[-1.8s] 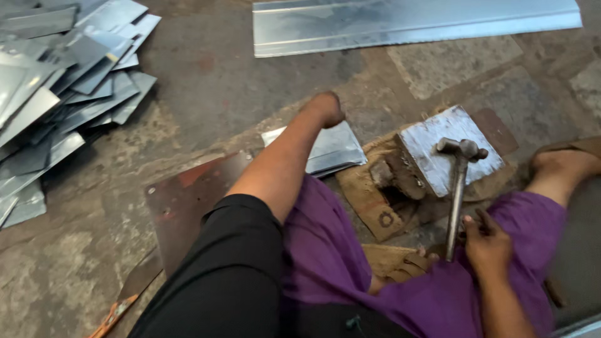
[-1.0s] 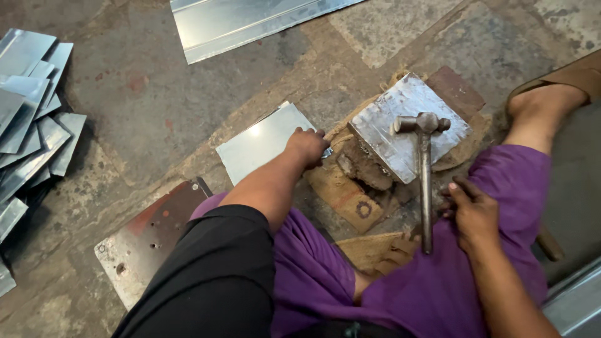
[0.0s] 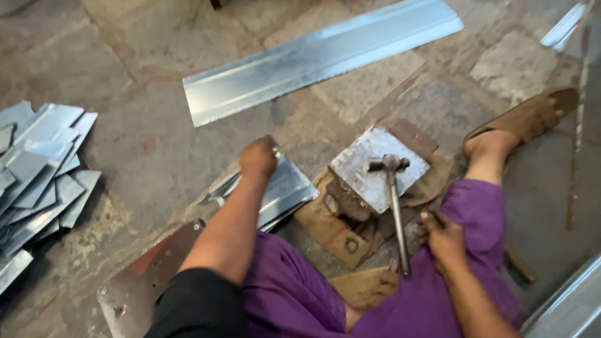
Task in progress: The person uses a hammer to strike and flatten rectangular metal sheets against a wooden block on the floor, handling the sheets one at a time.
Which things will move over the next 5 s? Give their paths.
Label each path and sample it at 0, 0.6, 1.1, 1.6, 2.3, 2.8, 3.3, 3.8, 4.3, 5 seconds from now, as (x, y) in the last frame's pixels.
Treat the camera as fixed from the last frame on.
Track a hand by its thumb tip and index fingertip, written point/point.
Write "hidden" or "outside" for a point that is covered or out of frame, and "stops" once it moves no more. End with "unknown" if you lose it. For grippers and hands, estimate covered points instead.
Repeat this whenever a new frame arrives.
small rectangular ridged metal sheet: (239, 180) outside outside (415, 245) (360, 191) (336, 193) (332, 188) (328, 187) (324, 188) (323, 188)
ball-peen hammer: (395, 204) (395, 204) (395, 204) (395, 204) (395, 204) (419, 197) outside (505, 132) (428, 191) (424, 195)
left hand: (269, 149)/(271, 144) (324, 139)/(320, 145) (437, 187)/(421, 162) (355, 183)/(346, 193) (325, 162)/(305, 164) (316, 172)/(295, 169) (324, 170)/(302, 171) (325, 170)/(304, 172) (324, 172)/(302, 173) (324, 172)/(306, 164)
right hand: (424, 217)/(424, 211) (322, 257)/(370, 197) (404, 238)/(424, 200) (435, 219)/(467, 176) (423, 202)/(432, 189) (412, 218)/(413, 218) outside (487, 197)/(511, 184) (426, 217)/(434, 204) (426, 223)/(439, 210)

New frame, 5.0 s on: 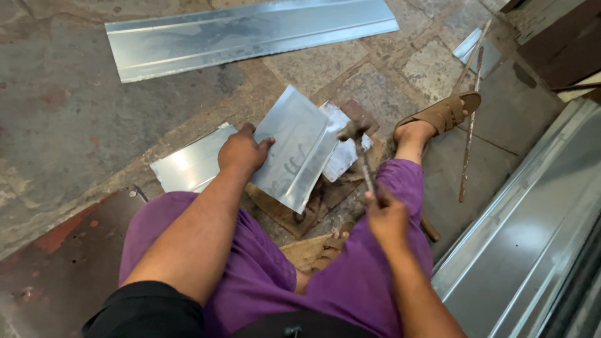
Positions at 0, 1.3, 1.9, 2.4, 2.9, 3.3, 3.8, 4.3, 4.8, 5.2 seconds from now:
small rectangular ridged metal sheet: (292, 148) (297, 139) (297, 140) (293, 140) (294, 140) (296, 138) (292, 137) (292, 133) (291, 129) (290, 128)
ball-peen hammer: (364, 165) (357, 174) (468, 148) (551, 171) (395, 138) (476, 160) (552, 175) (399, 146) (353, 186) (535, 156)
right hand: (366, 190)/(375, 179) (366, 195)/(371, 189) (416, 172)/(409, 178) (524, 172)/(525, 151) (397, 177)/(404, 182) (422, 190)/(420, 185) (529, 184)/(501, 186) (404, 180)/(413, 168) (360, 213)/(361, 204) (491, 192)/(482, 180)

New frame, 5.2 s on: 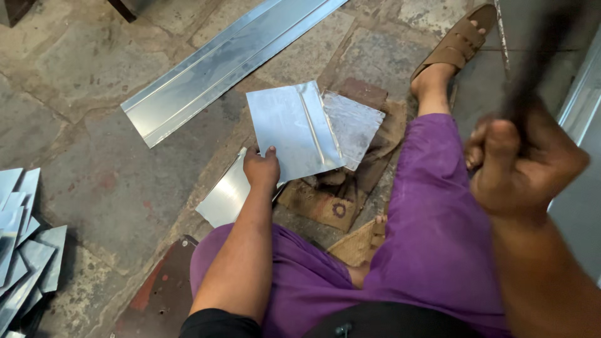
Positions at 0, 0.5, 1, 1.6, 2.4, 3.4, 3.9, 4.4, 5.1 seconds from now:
small rectangular ridged metal sheet: (293, 131) (290, 130) (300, 141) (306, 142) (303, 143) (315, 103) (324, 152) (311, 153) (311, 152)
ball-peen hammer: (531, 75) (400, 140) (397, 144) (372, 124) (368, 154) (395, 160) (391, 160) (423, 115) (370, 92)
left hand: (271, 147)/(262, 148) (268, 146)/(260, 148) (278, 149)/(260, 150) (282, 150)/(266, 150) (279, 152)/(265, 156) (277, 143)/(279, 137) (280, 150)/(277, 143) (297, 152)/(262, 143) (298, 151)/(263, 144)
right hand: (490, 134)/(482, 122) (411, 179)/(413, 166) (410, 178)/(415, 171) (386, 147)/(390, 132) (384, 175)/(383, 158) (402, 168)/(395, 184) (393, 168)/(389, 172) (418, 145)/(424, 129) (370, 120)/(378, 95)

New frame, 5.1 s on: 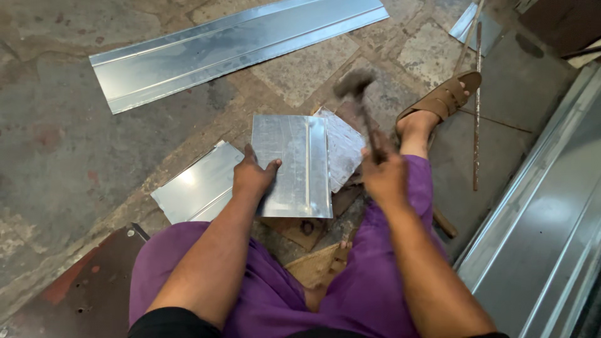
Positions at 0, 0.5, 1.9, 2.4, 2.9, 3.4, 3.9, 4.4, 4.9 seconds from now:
ball-peen hammer: (368, 127) (394, 106) (338, 144) (459, 96) (482, 61) (374, 125) (346, 160) (509, 122) (496, 77)
right hand: (362, 152)/(374, 132) (376, 117)/(380, 116) (343, 149)/(349, 141) (414, 136)/(424, 112) (448, 90)/(450, 96) (370, 143)/(382, 136) (349, 164)/(357, 155) (451, 145)/(438, 151) (465, 113)/(465, 109)

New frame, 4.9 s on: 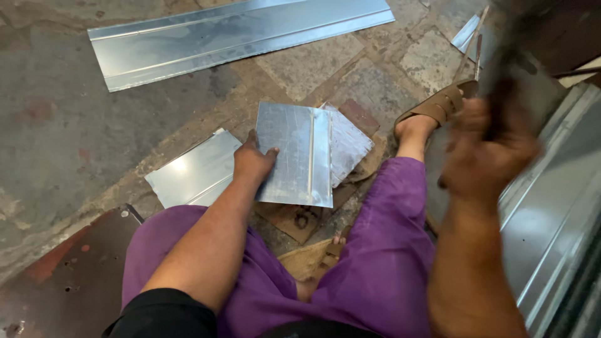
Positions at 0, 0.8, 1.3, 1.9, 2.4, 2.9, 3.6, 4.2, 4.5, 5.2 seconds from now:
ball-peen hammer: (505, 80) (538, 131) (446, 92) (393, 114) (353, 173) (502, 163) (451, 154) (502, 155) (372, 148) (371, 147)
right hand: (473, 113)/(472, 109) (509, 140)/(495, 140) (433, 127)/(438, 140) (392, 146)/(399, 151) (356, 178)/(363, 164) (434, 172)/(432, 170) (407, 167)/(405, 167) (455, 174)/(448, 170) (368, 170)/(375, 158) (373, 171)/(379, 159)

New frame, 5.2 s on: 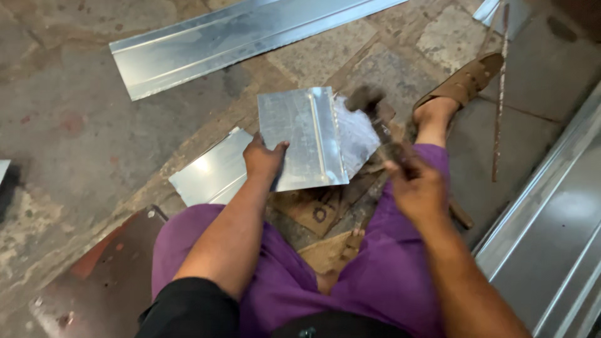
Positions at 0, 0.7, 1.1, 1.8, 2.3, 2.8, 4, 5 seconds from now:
small rectangular ridged metal sheet: (301, 139) (298, 138) (301, 136) (300, 138) (297, 136) (296, 136) (290, 131) (305, 156)
ball-peen hammer: (384, 136) (388, 139) (454, 154) (404, 175) (547, 136) (429, 129) (373, 185) (385, 147)
left hand: (287, 142)/(266, 135) (283, 142)/(263, 139) (286, 141)/(266, 136) (284, 141)/(265, 136) (281, 139)/(262, 136) (279, 140)/(260, 136) (273, 136)/(245, 129) (285, 144)/(267, 136)
right hand: (387, 161)/(394, 149) (396, 169)/(405, 154) (411, 180)/(412, 174) (391, 189)/(394, 178) (475, 184)/(466, 178) (424, 170)/(434, 158) (380, 211)/(386, 194) (383, 167)/(390, 150)

